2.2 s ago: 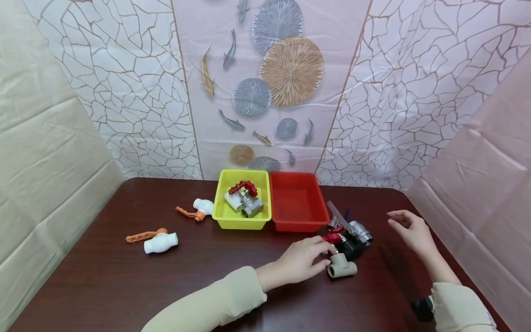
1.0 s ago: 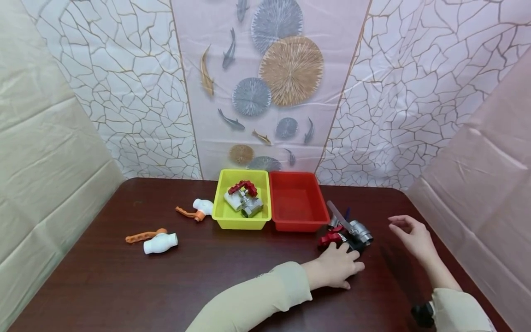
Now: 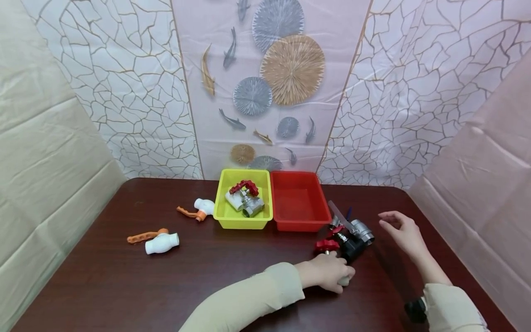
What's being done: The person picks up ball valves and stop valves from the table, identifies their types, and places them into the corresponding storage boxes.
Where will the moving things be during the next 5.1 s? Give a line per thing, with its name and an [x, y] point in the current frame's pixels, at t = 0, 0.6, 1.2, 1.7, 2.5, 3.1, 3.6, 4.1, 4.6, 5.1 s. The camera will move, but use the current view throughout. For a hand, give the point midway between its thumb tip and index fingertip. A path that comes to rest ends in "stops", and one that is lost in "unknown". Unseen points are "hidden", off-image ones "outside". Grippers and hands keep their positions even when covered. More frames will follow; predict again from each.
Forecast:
beige stop valve with red handwheel: [334, 266] [328, 266] [318, 257] [299, 255] [273, 247] [257, 247] [248, 242] [247, 240] [244, 235] [245, 210]
left hand: [347, 284] [338, 286] [329, 273] [313, 271] [290, 262] [271, 252] [263, 244] [262, 242] [261, 235] [259, 210]
right hand: [384, 218] [377, 217] [369, 216] [362, 215] [324, 217] [296, 210] [279, 202] [273, 200] stops

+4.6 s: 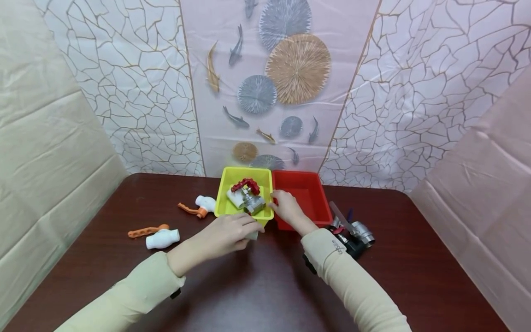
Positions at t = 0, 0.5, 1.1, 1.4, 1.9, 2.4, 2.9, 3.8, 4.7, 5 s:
beige stop valve with red handwheel: [246, 233] [247, 208] [245, 192] [245, 190] [241, 194] stops
left hand: [262, 233] [261, 209] [261, 187] [263, 185] [258, 188] [252, 195] [253, 197] [254, 191] stops

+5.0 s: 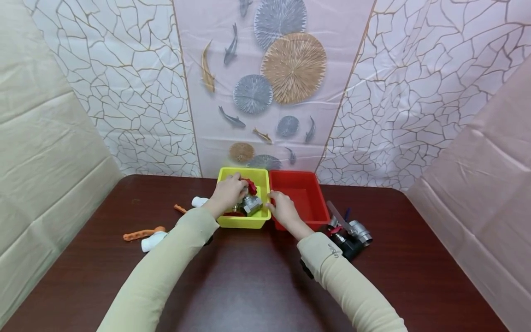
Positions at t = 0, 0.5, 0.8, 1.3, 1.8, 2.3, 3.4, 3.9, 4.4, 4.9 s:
left hand: [253, 190] [254, 189] [252, 188] [235, 187] [224, 194] [220, 198] [218, 198] [221, 200] stops
right hand: [272, 199] [272, 199] [274, 197] [296, 196] [311, 201] [323, 211] [343, 246] [344, 249] [346, 245] [340, 245]

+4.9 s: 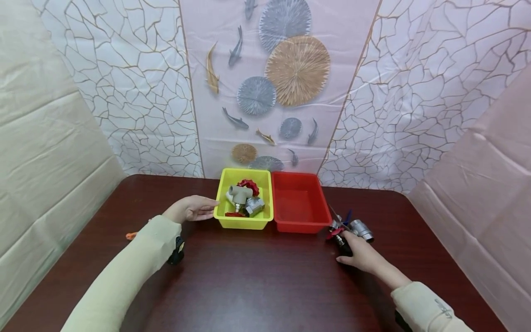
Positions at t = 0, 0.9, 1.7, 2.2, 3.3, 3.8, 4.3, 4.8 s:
black stop valve with red handwheel: [344, 244] [347, 241] [354, 230] [350, 223] [315, 194] [297, 181] [276, 169] [262, 169]
right hand: [342, 246] [345, 242] [352, 232] [346, 225] [314, 197] [296, 187] [275, 171] [263, 171]

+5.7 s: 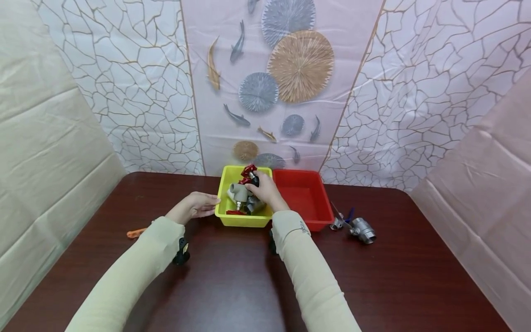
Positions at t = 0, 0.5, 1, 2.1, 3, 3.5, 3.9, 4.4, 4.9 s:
right hand: [255, 177] [257, 180] [258, 180] [261, 182] [266, 187] [271, 188] [280, 192] [297, 201] [334, 205]

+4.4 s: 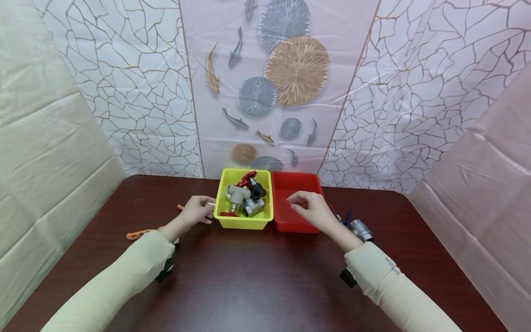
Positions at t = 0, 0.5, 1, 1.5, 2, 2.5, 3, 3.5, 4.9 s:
white ball valve with orange lever: [207, 206] [207, 206] [207, 206] [207, 206] [207, 206] [206, 208] [206, 208] [205, 208] [189, 207]
left hand: [222, 203] [218, 203] [219, 199] [216, 197] [218, 198] [218, 207] [225, 204] [218, 209] [201, 210]
right hand: [295, 202] [332, 207] [357, 217] [369, 220] [366, 222] [363, 224] [361, 225] [359, 223] [338, 214]

